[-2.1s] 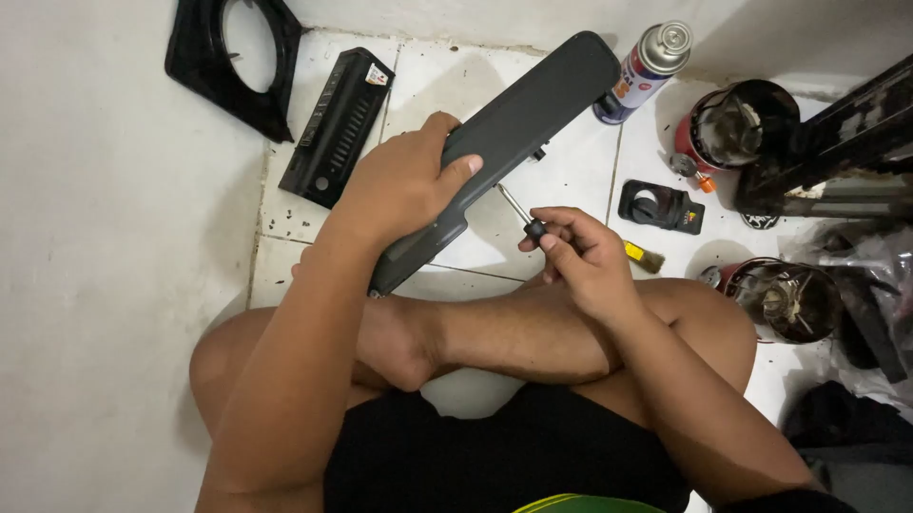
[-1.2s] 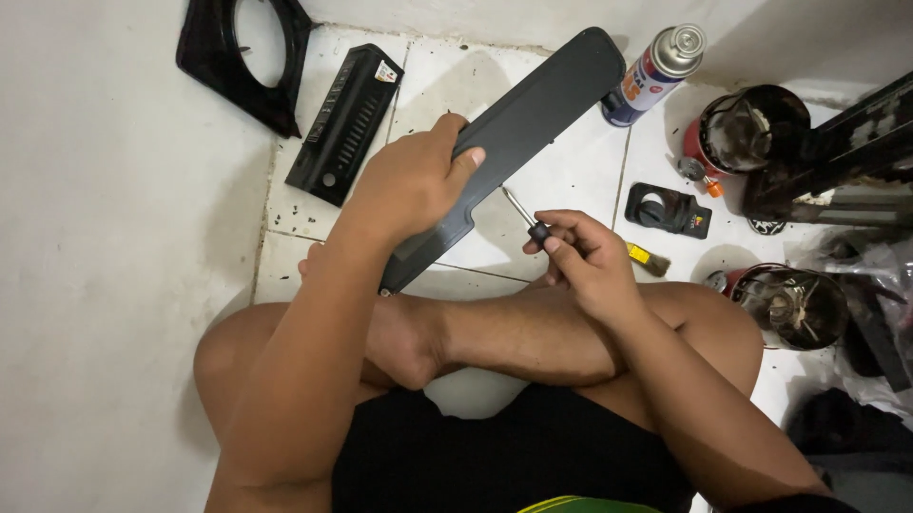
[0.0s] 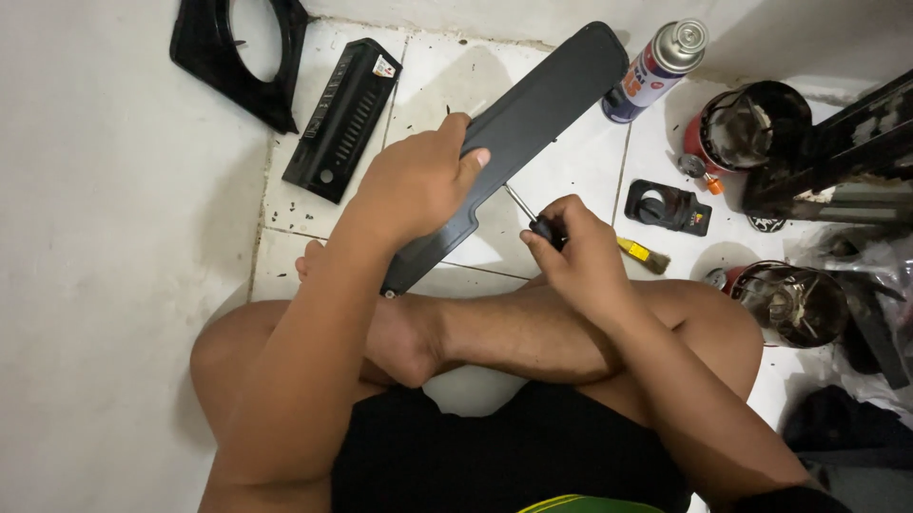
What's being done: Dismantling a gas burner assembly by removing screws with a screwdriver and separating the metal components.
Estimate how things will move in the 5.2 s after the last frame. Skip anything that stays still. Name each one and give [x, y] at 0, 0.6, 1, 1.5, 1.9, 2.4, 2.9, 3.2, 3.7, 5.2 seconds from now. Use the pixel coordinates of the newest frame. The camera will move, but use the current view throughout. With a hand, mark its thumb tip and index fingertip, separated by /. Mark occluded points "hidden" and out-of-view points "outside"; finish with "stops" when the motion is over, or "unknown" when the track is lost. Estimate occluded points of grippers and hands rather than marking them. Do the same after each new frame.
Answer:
black-handled screwdriver: [539, 225] [546, 213] [541, 215] [545, 215] [593, 184] [584, 182] [585, 184] [583, 181] [579, 175] [579, 190]
left hand: [474, 148]/[458, 130] [475, 139]/[460, 124] [474, 139]/[459, 122] [473, 137]/[460, 125] [474, 137]/[459, 124] [474, 136]/[459, 123] [475, 142]/[462, 128] [471, 144]/[459, 125] [499, 200]/[459, 130] [496, 208]/[458, 138]
right hand: [524, 239]/[543, 224] [556, 222]/[550, 201] [545, 226]/[539, 203] [541, 229]/[538, 199] [592, 204]/[587, 173] [589, 202]/[579, 170] [589, 202]/[576, 170] [578, 196]/[580, 165] [581, 183]/[576, 159] [583, 210]/[584, 171]

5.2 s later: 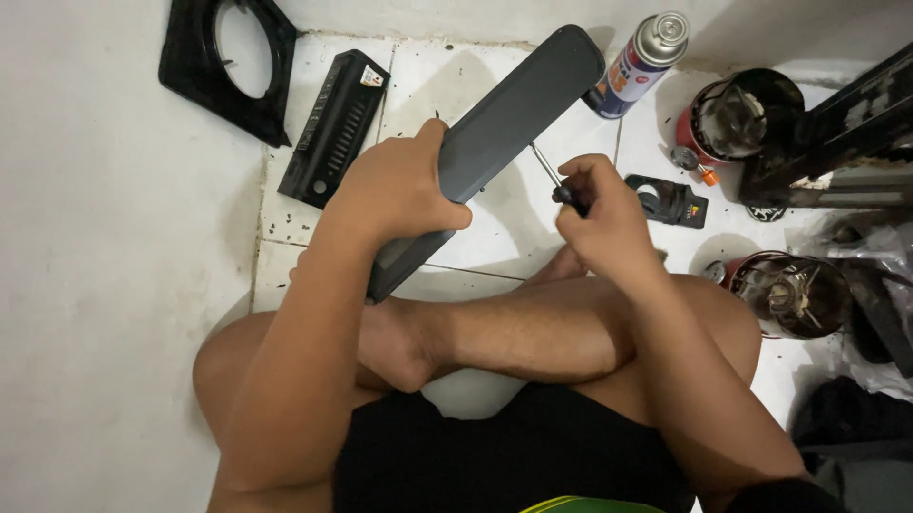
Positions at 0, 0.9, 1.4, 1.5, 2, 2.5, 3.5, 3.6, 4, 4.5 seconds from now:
black-handled screwdriver: [561, 191] [562, 185] [566, 180] [572, 178] [569, 181] [571, 179] [585, 176] [578, 178] [566, 183] [556, 174]
right hand: [566, 211]/[565, 172] [545, 198]/[568, 183] [565, 190]/[562, 172] [564, 192]/[559, 171] [561, 188]/[556, 171] [564, 185]/[559, 164] [552, 177]/[556, 165] [546, 172]/[545, 163] [548, 155]/[542, 163] [536, 149]/[537, 154]

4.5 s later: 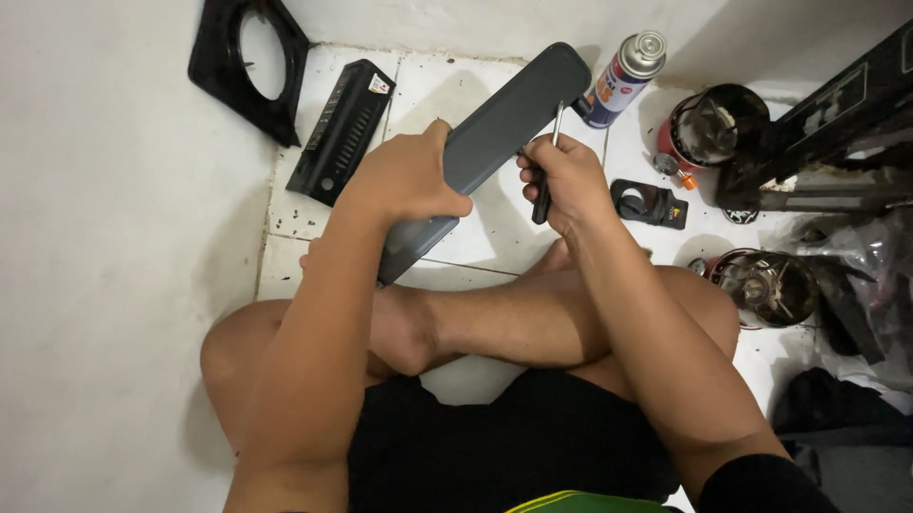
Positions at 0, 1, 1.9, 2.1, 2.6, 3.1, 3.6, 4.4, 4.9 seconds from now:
black portable gas stove body: [482, 154] [474, 152] [474, 151] [476, 151] [495, 141] [482, 142] [460, 145] stops
black-handled screwdriver: [548, 168] [542, 168] [539, 155] [542, 161] [546, 169] [556, 165] [529, 196] [473, 315] [494, 327]
left hand: [480, 207]/[440, 147] [468, 206]/[437, 150] [466, 204]/[437, 149] [467, 206]/[437, 151] [502, 161]/[486, 104] [482, 109]/[463, 92] [471, 141]/[444, 58] [428, 364]/[433, 341] [294, 293]/[297, 288]
right hand: [529, 146]/[531, 150] [526, 147]/[525, 150] [527, 148]/[530, 149] [524, 152]/[524, 154] [539, 146]/[533, 155] [552, 179]/[557, 179] [534, 211]/[538, 205] [455, 348]/[450, 344] [490, 360]/[458, 335]

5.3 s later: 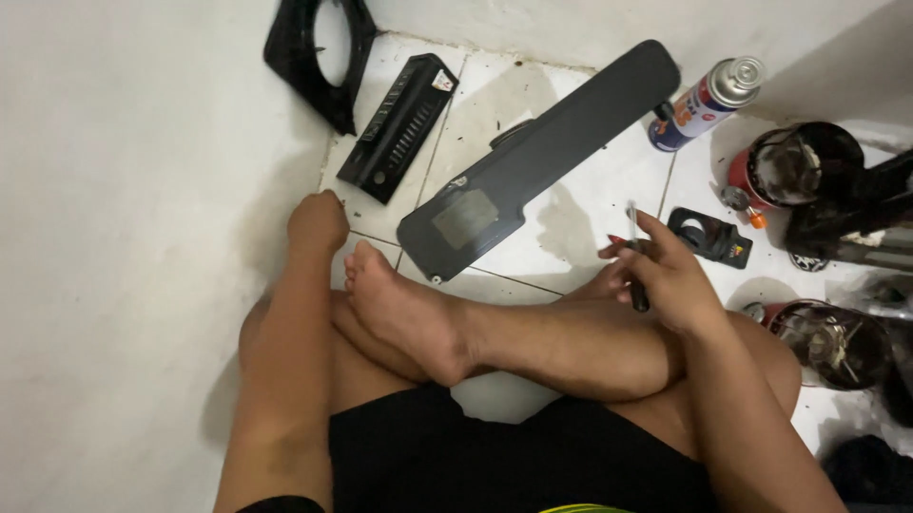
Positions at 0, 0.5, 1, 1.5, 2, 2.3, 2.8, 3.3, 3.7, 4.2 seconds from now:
black portable gas stove body: [535, 160] [535, 160] [583, 139] [583, 137] [582, 139] [581, 139] [582, 144] [584, 145] [587, 144] [555, 177]
black-handled screwdriver: [636, 261] [641, 214] [629, 202] [626, 202] [623, 203] [624, 204] [612, 209] [631, 199] [649, 195] [673, 175]
left hand: [338, 203]/[331, 213] [375, 134]/[366, 115] [586, 157]/[611, 59] [586, 155]/[607, 62] [585, 153]/[606, 63] [584, 158]/[606, 61] [592, 172]/[608, 63] [592, 173]/[611, 65] [588, 169]/[616, 64] [605, 142]/[601, 113]
right hand: [628, 252]/[629, 213] [633, 232]/[648, 201] [637, 221]/[630, 197] [633, 220]/[626, 196] [632, 221]/[624, 196] [632, 222]/[625, 196] [631, 211]/[603, 205] [624, 217]/[639, 189] [646, 213]/[654, 180] [635, 175]/[641, 162]

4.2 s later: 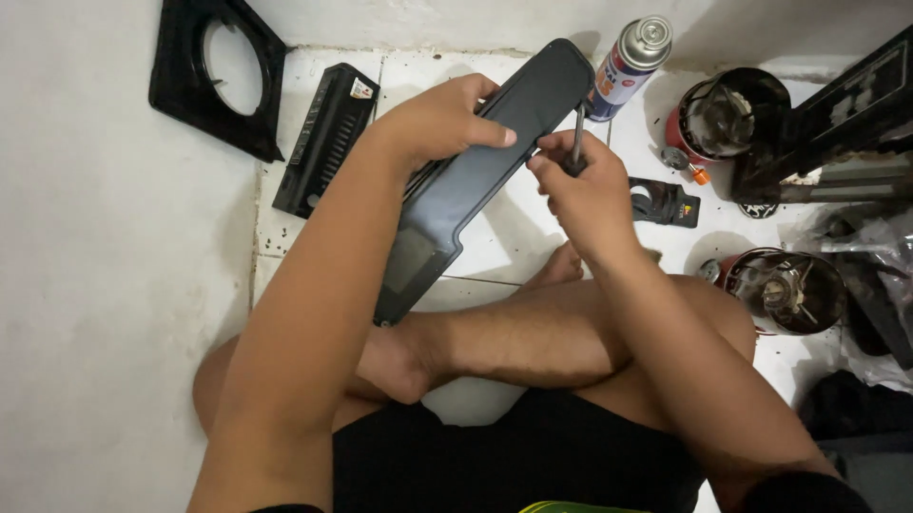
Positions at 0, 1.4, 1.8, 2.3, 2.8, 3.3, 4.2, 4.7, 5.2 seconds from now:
black portable gas stove body: [472, 178] [469, 172] [469, 173] [465, 171] [463, 174] [465, 177] [444, 161] stops
black-handled screwdriver: [575, 160] [559, 169] [562, 165] [563, 166] [559, 169] [548, 168] [574, 168] [510, 284] [621, 177]
left hand: [502, 138]/[501, 107] [495, 131]/[495, 99] [497, 135]/[491, 96] [492, 132]/[490, 97] [490, 134]/[498, 100] [494, 136]/[498, 99] [501, 139]/[476, 58] [500, 325]/[504, 312] [235, 218]/[232, 209]
right hand: [537, 166]/[542, 151] [530, 162]/[528, 159] [536, 156]/[530, 163] [536, 157]/[533, 151] [528, 163]/[532, 161] [529, 169]/[537, 165] [548, 178]/[551, 168] [498, 316]/[488, 300] [626, 166]/[596, 129]

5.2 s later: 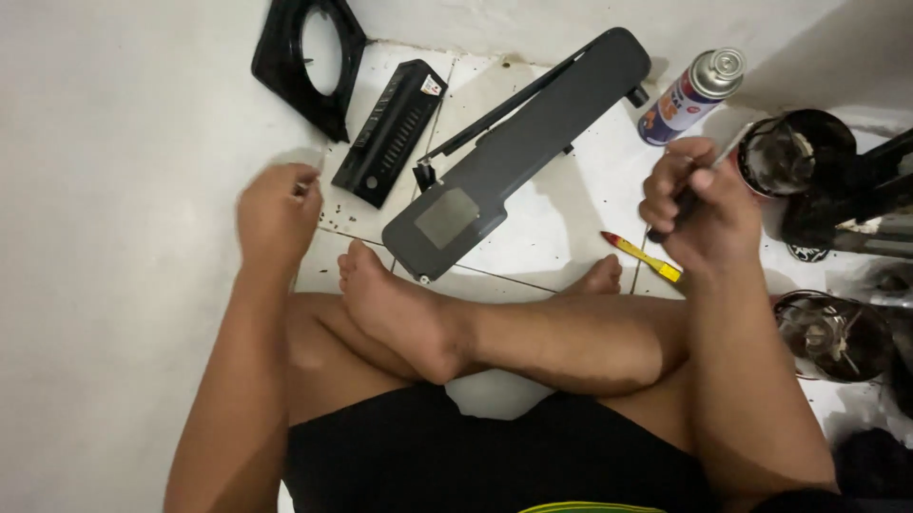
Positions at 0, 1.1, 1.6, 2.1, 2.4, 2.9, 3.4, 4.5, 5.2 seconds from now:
black portable gas stove body: [514, 154] [514, 154] [510, 140] [530, 134] [539, 118] [507, 122] [507, 117] [515, 117] [521, 116]
black-handled screwdriver: [695, 190] [680, 175] [689, 158] [686, 154] [667, 162] [605, 196] [550, 229] [572, 262] [568, 260]
left hand: [313, 184]/[312, 175] [324, 174]/[292, 144] [578, 132]/[575, 31] [557, 86]/outside [543, 55]/outside [464, 106]/[423, 25] [485, 200]/[411, 142] [503, 231]/[442, 180] [504, 231]/[445, 182]
right hand: [702, 178]/[675, 140] [680, 187]/[668, 148] [678, 171]/[677, 133] [676, 168]/[677, 134] [658, 178]/[662, 143] [596, 211]/[595, 194] [544, 232]/[538, 222] [583, 282]/[569, 250] [579, 275]/[561, 250]

